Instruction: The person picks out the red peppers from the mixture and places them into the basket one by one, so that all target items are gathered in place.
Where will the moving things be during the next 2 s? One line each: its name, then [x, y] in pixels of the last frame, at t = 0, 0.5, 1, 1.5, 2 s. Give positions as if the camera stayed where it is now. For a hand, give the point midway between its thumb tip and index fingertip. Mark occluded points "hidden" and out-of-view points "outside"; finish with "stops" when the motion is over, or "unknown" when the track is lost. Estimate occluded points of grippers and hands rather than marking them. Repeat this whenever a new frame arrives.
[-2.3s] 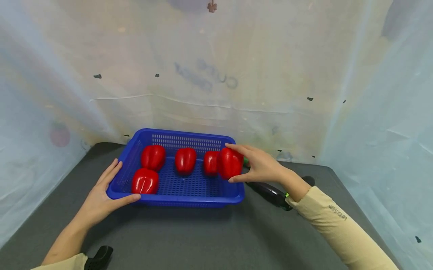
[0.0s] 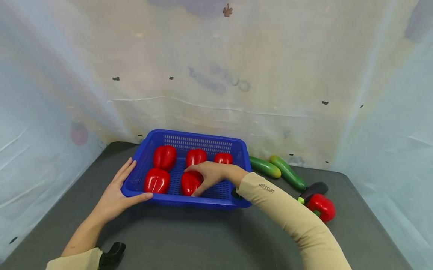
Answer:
right hand: [186, 185] [187, 185] [190, 180] [196, 166] [201, 162]

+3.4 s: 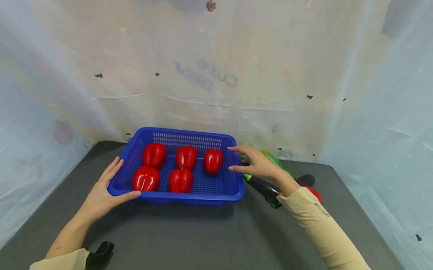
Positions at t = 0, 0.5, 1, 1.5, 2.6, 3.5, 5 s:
red bell pepper: [311, 197] [311, 197] [311, 197] [311, 197] [306, 199] [307, 199] [300, 202]
right hand: [226, 159] [239, 162] [249, 169] [261, 175] [286, 193] [301, 195] [296, 203]

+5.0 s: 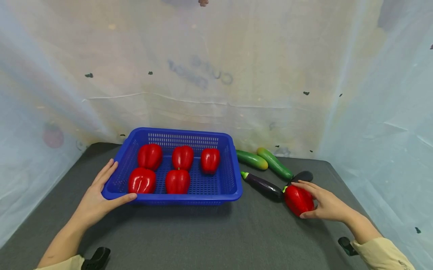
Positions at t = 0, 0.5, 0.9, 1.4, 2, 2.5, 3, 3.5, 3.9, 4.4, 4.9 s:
red bell pepper: [299, 200] [299, 195] [297, 187] [291, 183] [277, 177] [266, 171] [257, 164] [246, 159] [238, 159] [229, 164] [222, 170]
right hand: [294, 201] [295, 197] [294, 189] [288, 184] [274, 180] [263, 172] [255, 163] [242, 158] [232, 158] [221, 164] [214, 170]

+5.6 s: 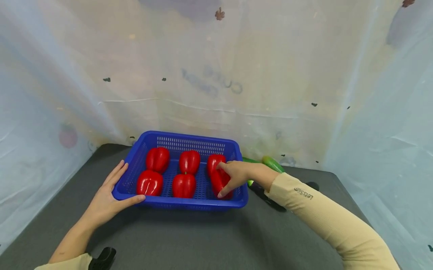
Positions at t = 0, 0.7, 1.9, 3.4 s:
right hand: [214, 181] [212, 186] [217, 177] [242, 180]

